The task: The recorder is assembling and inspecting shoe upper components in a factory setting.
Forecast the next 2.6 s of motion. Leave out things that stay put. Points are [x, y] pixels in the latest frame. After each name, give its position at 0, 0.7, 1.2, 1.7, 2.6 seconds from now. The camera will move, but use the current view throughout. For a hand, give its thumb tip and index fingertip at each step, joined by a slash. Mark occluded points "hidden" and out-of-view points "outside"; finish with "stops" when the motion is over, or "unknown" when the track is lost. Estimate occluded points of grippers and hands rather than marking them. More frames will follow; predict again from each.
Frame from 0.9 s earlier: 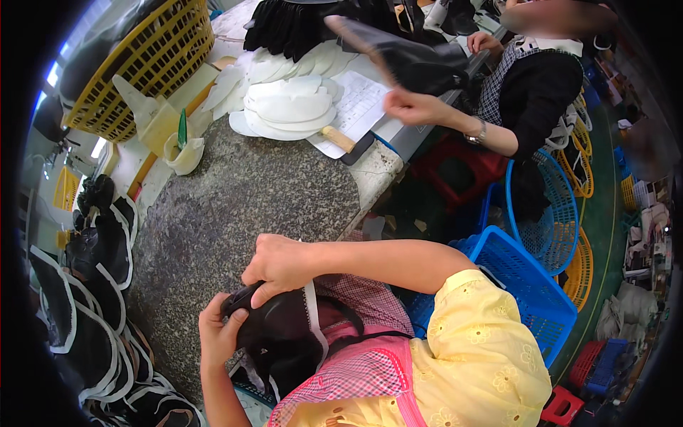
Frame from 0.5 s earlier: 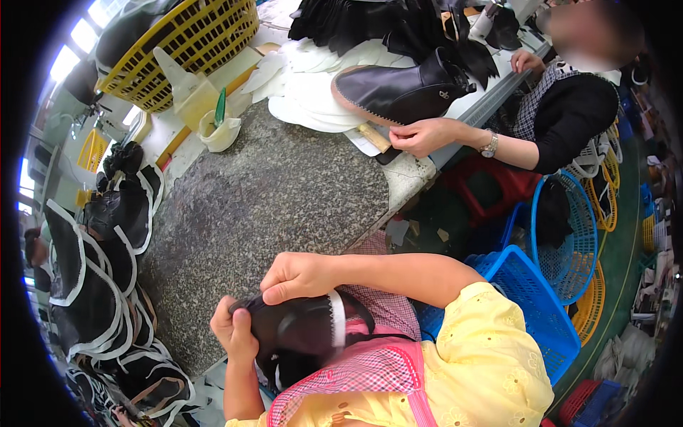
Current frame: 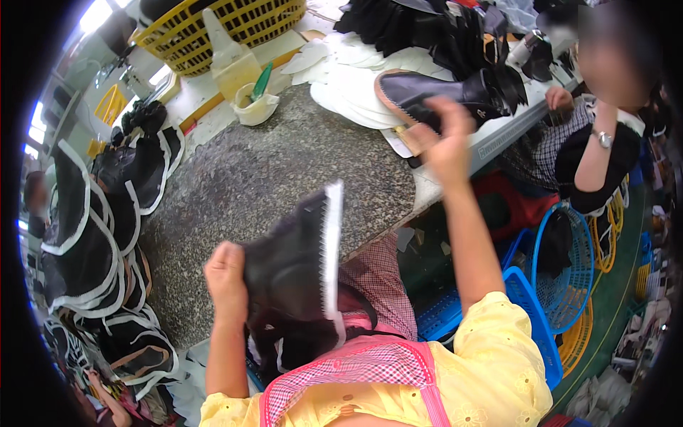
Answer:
black leather shoe upper with white edging: [290, 272] [181, 273] stops
black ankle boot with tan stitched sole: [448, 96] [382, 70] [275, 217] [298, 202] [307, 102]
left hand: [231, 242]/[235, 261] [251, 166]/[219, 122] [184, 164]/[212, 140] [189, 165]/[247, 137] [252, 150]/[267, 122]
right hand: [410, 131]/[434, 108] [443, 154]/[466, 141] [400, 155]/[386, 122] [359, 120]/[337, 121] [395, 121]/[356, 101]

